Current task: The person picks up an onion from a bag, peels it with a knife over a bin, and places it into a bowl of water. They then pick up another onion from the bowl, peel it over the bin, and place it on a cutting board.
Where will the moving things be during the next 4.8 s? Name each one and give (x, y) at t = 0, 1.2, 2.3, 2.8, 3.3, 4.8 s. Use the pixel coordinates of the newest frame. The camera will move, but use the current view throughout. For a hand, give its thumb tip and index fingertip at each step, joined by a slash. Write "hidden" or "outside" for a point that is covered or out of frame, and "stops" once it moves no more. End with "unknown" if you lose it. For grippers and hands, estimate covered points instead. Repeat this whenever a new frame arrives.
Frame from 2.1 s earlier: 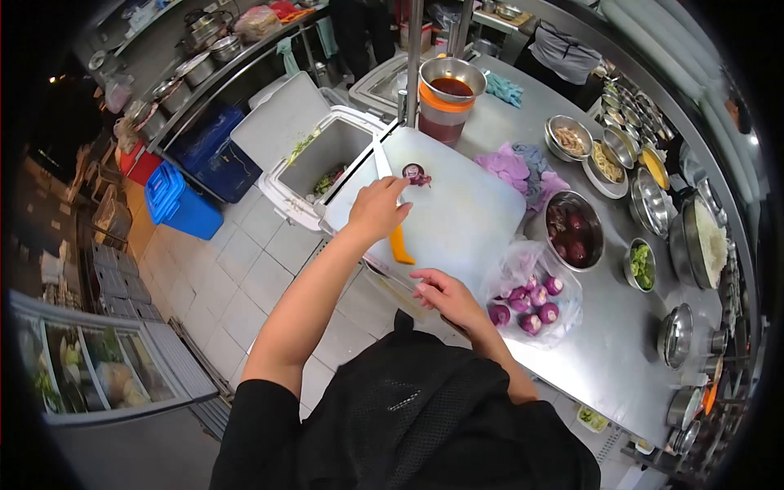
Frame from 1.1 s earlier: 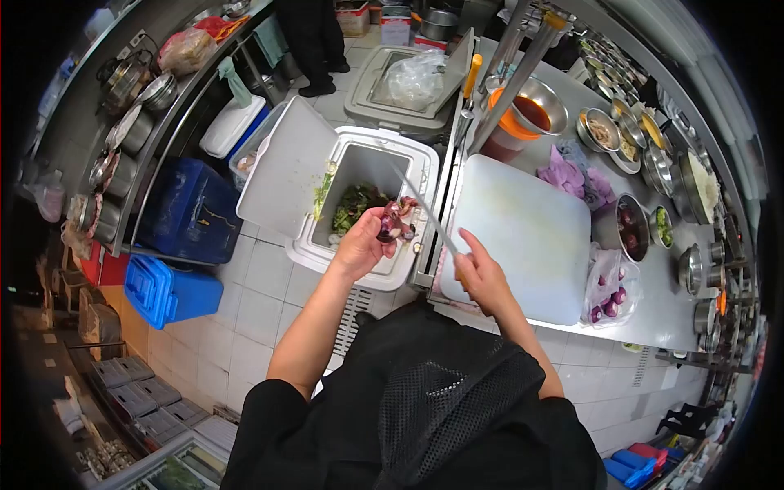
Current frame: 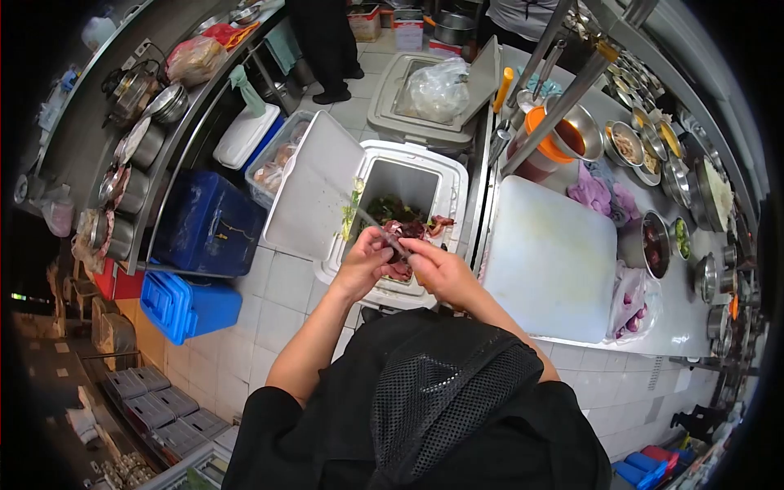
orange-handled kitchen knife: (392, 241) (408, 251) (411, 219) (397, 219) (401, 206) (364, 256)
small red onion: (390, 249) (391, 248) (386, 243) (382, 238) (360, 239) (373, 248)
left hand: (389, 246)/(391, 227) (401, 254)/(395, 233) (380, 247)/(385, 223) (382, 241)/(381, 222) (339, 230)/(365, 226) (360, 229)/(377, 235)
right hand: (412, 260)/(411, 230) (427, 254)/(414, 231) (430, 226)/(417, 241) (419, 225)/(405, 237) (417, 212)/(404, 222) (397, 280)/(395, 242)

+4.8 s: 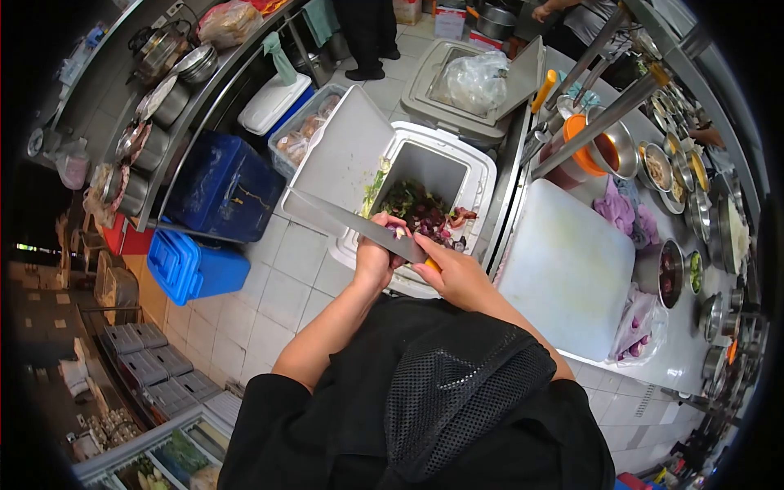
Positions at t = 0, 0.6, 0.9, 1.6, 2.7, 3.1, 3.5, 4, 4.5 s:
orange-handled kitchen knife: (385, 239) (425, 224) (416, 233) (418, 204) (563, 269) (571, 277) stops
small red onion: (396, 233) (397, 242) (400, 239) (378, 231) (485, 272) (509, 317) (569, 318) (689, 318) (648, 324)
left hand: (384, 211)/(401, 220) (385, 215)/(401, 222) (387, 214)/(399, 219) (371, 213)/(387, 213) (488, 258)/(483, 253) (511, 303)/(498, 296) (511, 277)/(509, 285) (562, 288)/(557, 302) (659, 340)/(660, 334)
right hand: (416, 268)/(419, 229) (435, 236)/(431, 219) (423, 239)/(411, 225) (433, 226)/(438, 205) (582, 281)/(594, 265) (499, 331)/(510, 294) (562, 325)/(579, 300) (686, 318)/(697, 310) (647, 321)/(659, 310)

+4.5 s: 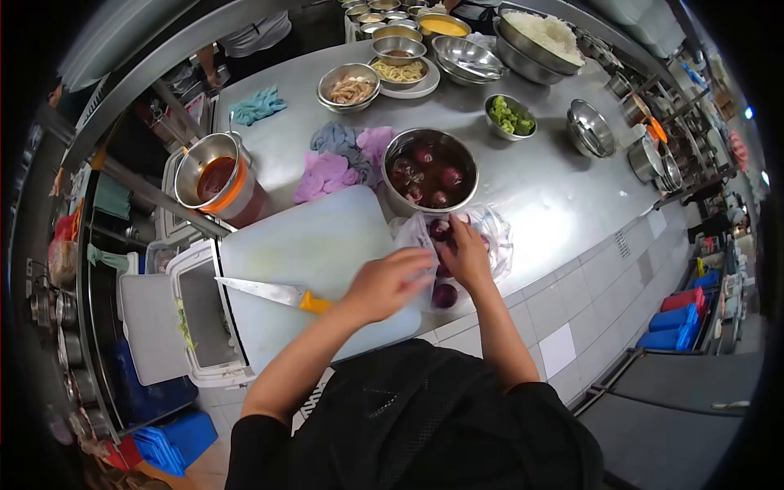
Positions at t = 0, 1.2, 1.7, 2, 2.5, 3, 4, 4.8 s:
orange-handled kitchen knife: (294, 296) (294, 296) (286, 297) (281, 297) (182, 360) (180, 355) (157, 324) (172, 320)
large red onion: hidden (415, 162) (169, 320) (155, 363) (172, 358) (167, 340) (151, 339) (144, 341)
left hand: (425, 275)/(428, 263) (417, 173)/(413, 139) (167, 326)/(159, 310) (148, 369)/(149, 354) (157, 354)/(165, 350) (150, 333)/(160, 334) (140, 324)/(148, 323) (131, 330)/(141, 327)
right hand: (444, 241)/(452, 214) (436, 269)/(434, 257) (311, 313)/(309, 289) (301, 329)/(310, 318) (194, 381)/(205, 375) (190, 372)/(203, 364) (157, 334)/(165, 355) (172, 342)/(178, 327)

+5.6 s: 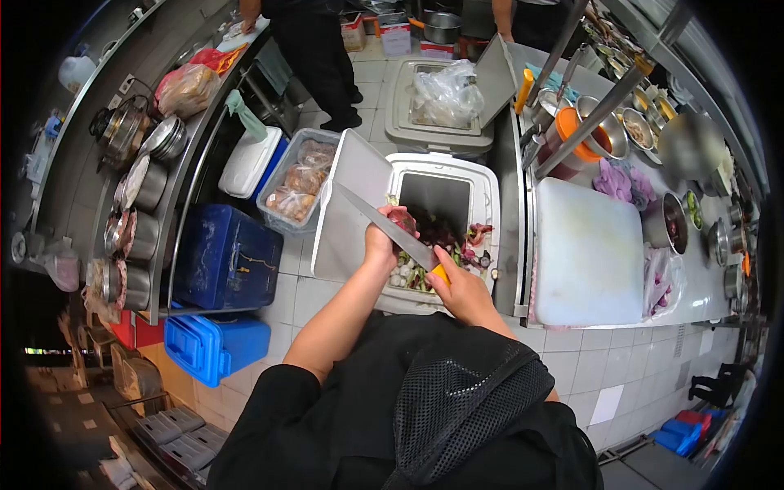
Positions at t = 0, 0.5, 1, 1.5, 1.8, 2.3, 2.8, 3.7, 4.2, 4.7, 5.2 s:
orange-handled kitchen knife: (412, 246) (418, 252) (419, 245) (415, 227) (425, 220) (436, 223) (438, 222) (390, 241) (423, 225) (427, 231) (435, 226)
large red onion: (399, 223) (395, 218) (404, 218) (416, 248) (408, 239) (414, 243) (396, 239) (394, 254) (405, 250) (403, 246) (406, 253)
left hand: (387, 202)/(403, 206) (381, 197)/(395, 199) (389, 200)/(400, 202) (403, 228)/(415, 227) (386, 210)/(407, 218) (408, 233)/(411, 222) (392, 222)/(403, 220) (398, 216)/(406, 226) (395, 211)/(422, 236) (385, 213)/(412, 233) (397, 221)/(417, 232)
right hand: (430, 275)/(440, 244) (441, 286)/(450, 257) (437, 282)/(450, 252) (425, 254)/(439, 226) (443, 241)/(427, 230) (449, 229)/(434, 241) (437, 242)/(445, 221) (411, 275)/(417, 231) (443, 239)/(420, 247) (442, 250)/(435, 231) (450, 234)/(433, 234)

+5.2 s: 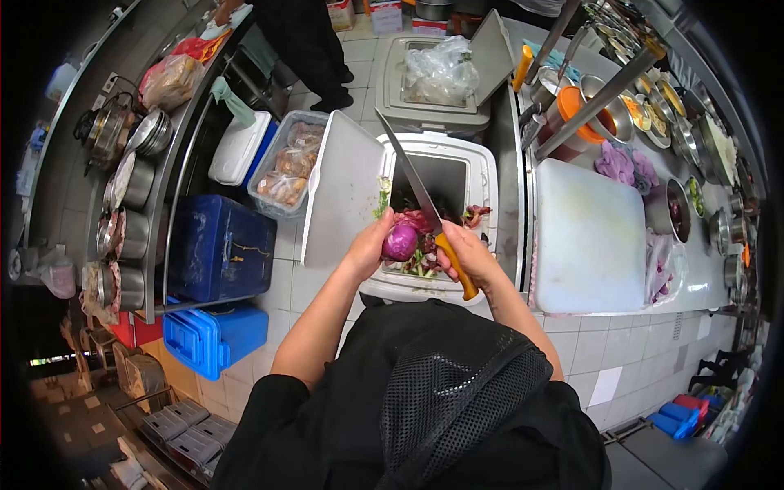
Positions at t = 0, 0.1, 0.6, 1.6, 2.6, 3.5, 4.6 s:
orange-handled kitchen knife: (430, 212) (433, 211) (419, 211) (418, 205) (390, 219) (416, 206) (365, 240)
large red onion: (399, 241) (401, 245) (390, 238) (384, 208) (381, 230) (391, 236) (383, 229)
left hand: (390, 208)/(411, 218) (401, 227)/(409, 211) (398, 252)/(396, 203) (364, 192)/(390, 196) (398, 239)/(388, 207) (391, 247)/(391, 213) (364, 206)/(381, 213)
right hand: (446, 220)/(428, 219) (448, 219)/(428, 219) (434, 221)/(419, 223) (437, 222)/(424, 208) (406, 244)/(409, 214) (430, 217)/(416, 210) (394, 264)/(398, 223)

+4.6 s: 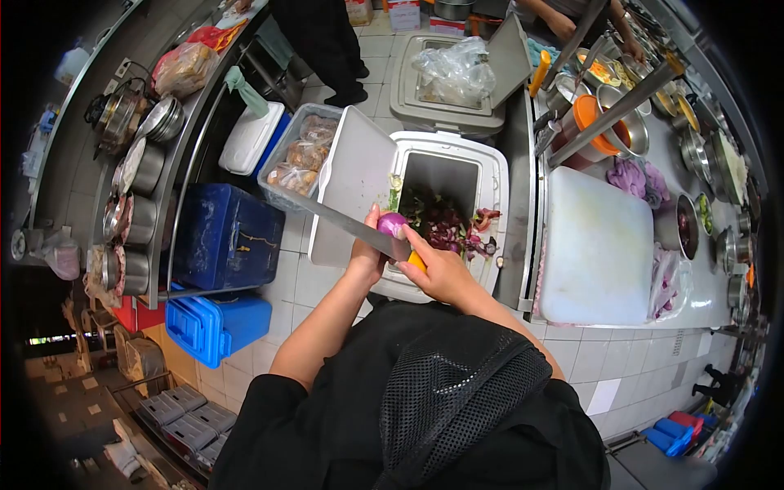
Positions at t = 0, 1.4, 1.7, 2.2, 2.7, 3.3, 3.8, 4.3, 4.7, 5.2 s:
orange-handled kitchen knife: (374, 239) (375, 234) (380, 234) (423, 212) (412, 217) (420, 207) (430, 208) (415, 218) (380, 225) (405, 219)
large red onion: (392, 228) (387, 246) (384, 246) (386, 252) (393, 246) (402, 239) (407, 243) (391, 231) stops
left hand: (374, 204)/(391, 212) (372, 217)/(394, 230) (370, 218)/(392, 228) (372, 228)/(394, 225) (390, 232)/(399, 229) (398, 228)/(409, 216) (398, 214)/(406, 212) (389, 233)/(395, 208) (386, 220)/(395, 210) (390, 235)/(396, 219)
right hand: (402, 264)/(408, 223) (404, 264)/(409, 224) (405, 261)/(404, 225) (431, 223)/(426, 212) (416, 236)/(420, 217) (420, 232)/(418, 209) (426, 230)/(422, 221) (419, 244)/(422, 211) (407, 260)/(413, 216) (427, 242)/(413, 227)

